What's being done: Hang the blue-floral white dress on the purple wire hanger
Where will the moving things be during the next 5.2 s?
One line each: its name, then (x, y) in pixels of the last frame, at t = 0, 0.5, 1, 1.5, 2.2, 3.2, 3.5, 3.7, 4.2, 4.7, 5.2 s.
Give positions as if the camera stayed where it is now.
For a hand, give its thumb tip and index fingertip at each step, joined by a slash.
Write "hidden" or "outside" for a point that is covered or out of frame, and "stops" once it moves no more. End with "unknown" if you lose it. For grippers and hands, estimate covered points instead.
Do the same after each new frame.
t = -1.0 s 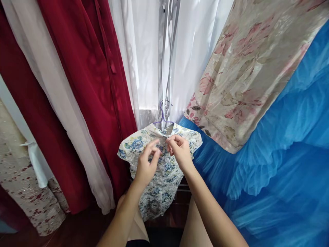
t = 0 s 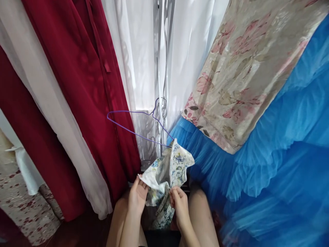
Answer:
blue-floral white dress: (166, 178) (179, 215) (187, 200) (179, 167) (172, 173) (157, 169) (156, 164) (154, 164) (149, 165) (156, 171) (134, 185)
purple wire hanger: (150, 120) (150, 120) (150, 120) (150, 120) (150, 120) (150, 120) (150, 120) (156, 121) (156, 120) (156, 122) (107, 134)
left hand: (140, 172)/(141, 174) (182, 203)/(183, 188) (157, 200)/(151, 205) (165, 174)/(162, 184) (130, 175)/(141, 175) (121, 145)/(125, 144) (122, 142)/(124, 141) (114, 140)/(117, 139) (110, 123)/(117, 123) (136, 125)/(136, 125) (122, 125)/(120, 125)
right hand: (170, 185)/(170, 193) (181, 201)/(176, 201) (211, 177)/(215, 179) (185, 124)/(188, 125) (187, 132)/(183, 128) (184, 138)/(180, 135) (184, 138)/(183, 138) (183, 139)/(183, 140) (173, 134)/(171, 137) (190, 141)/(195, 147) (159, 191)/(146, 169)

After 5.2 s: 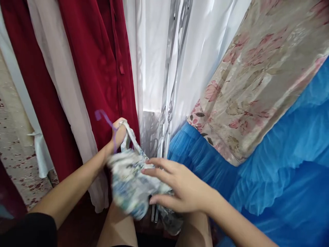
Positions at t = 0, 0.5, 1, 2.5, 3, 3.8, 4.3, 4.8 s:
blue-floral white dress: (133, 184) (117, 201) (153, 165) (156, 177) (161, 171) (167, 177) (164, 159) (185, 186)
purple wire hanger: (114, 132) (151, 143) (172, 129) stops
left hand: (128, 124)/(127, 124) (166, 155)/(168, 141) unknown
right hand: (156, 192)/(146, 168) (178, 173)/(182, 154) (188, 150)/(197, 139) (170, 189)/(173, 203) (175, 177)/(179, 181) (177, 141)/(177, 148) (177, 163)/(174, 168) (194, 187)/(191, 188)

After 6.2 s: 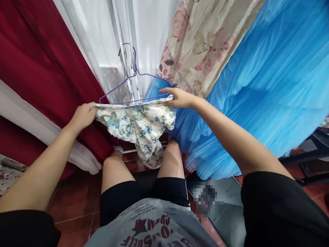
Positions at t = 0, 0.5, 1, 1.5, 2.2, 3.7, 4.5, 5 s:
blue-floral white dress: (141, 127) (134, 126) (129, 133) (125, 139) (138, 140) (141, 134) (134, 136) (128, 138)
purple wire hanger: (137, 80) (137, 80) (137, 80) (137, 80) (136, 87) (132, 83) hidden hidden
left hand: (95, 107)/(98, 112) (91, 107)/(97, 101) (82, 98)/(89, 99) (93, 87)/(100, 87) (107, 95)/(107, 103) (97, 114)/(89, 102) unknown
right hand: (164, 105)/(158, 93) (149, 103)/(152, 106) (147, 108)/(153, 113) (145, 113)/(152, 118) (166, 118)/(173, 98) (174, 95)/(161, 100) (151, 203)/(128, 182) (141, 161)/(133, 161)

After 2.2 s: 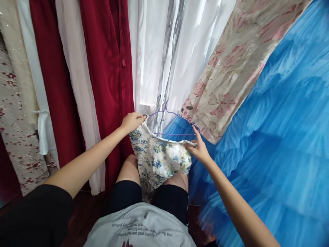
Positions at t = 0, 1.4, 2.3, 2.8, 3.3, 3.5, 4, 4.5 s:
blue-floral white dress: (157, 158) (160, 154) (158, 150) (156, 147) (148, 148) (148, 146) (149, 150) (151, 147)
purple wire hanger: (167, 115) (164, 113) hidden hidden (157, 123) stops
left hand: (147, 117)/(144, 122) (134, 128)/(131, 120) unknown
right hand: (186, 144)/(193, 129) (195, 126)/(182, 129) (170, 203)/(153, 176) (161, 171)/(154, 170) (156, 163)/(157, 161) (153, 161)/(154, 164) (159, 163)/(159, 169) (158, 149)/(156, 154)

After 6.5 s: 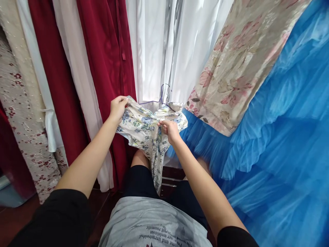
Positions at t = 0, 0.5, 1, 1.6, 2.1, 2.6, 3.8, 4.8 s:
blue-floral white dress: (154, 132) (163, 146) (163, 171) (172, 153) (167, 144) (164, 147) (163, 143) hidden
left hand: (129, 98)/(129, 99) (140, 137)/(139, 139) (176, 139)/(175, 141) (157, 147)/(152, 151) (159, 123)/(157, 131) (140, 148)/(141, 146) (140, 107)/(142, 104) unknown
right hand: (160, 121)/(159, 125) (173, 139)/(172, 141) (171, 151)/(167, 156) (198, 123)/(197, 125) (177, 112)/(178, 113) (179, 113)/(179, 112) unknown

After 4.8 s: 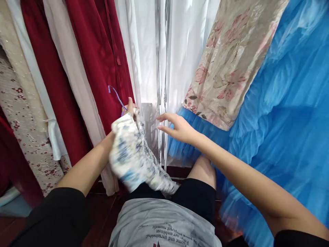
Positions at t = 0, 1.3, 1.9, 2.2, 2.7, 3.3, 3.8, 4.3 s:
right hand: (158, 128)/(156, 121) (174, 137)/(176, 139) (162, 145)/(164, 147) (164, 146)/(164, 145) (168, 148)/(167, 148) (172, 114)/(172, 114) (170, 123)/(170, 124) (163, 147)/(163, 148)

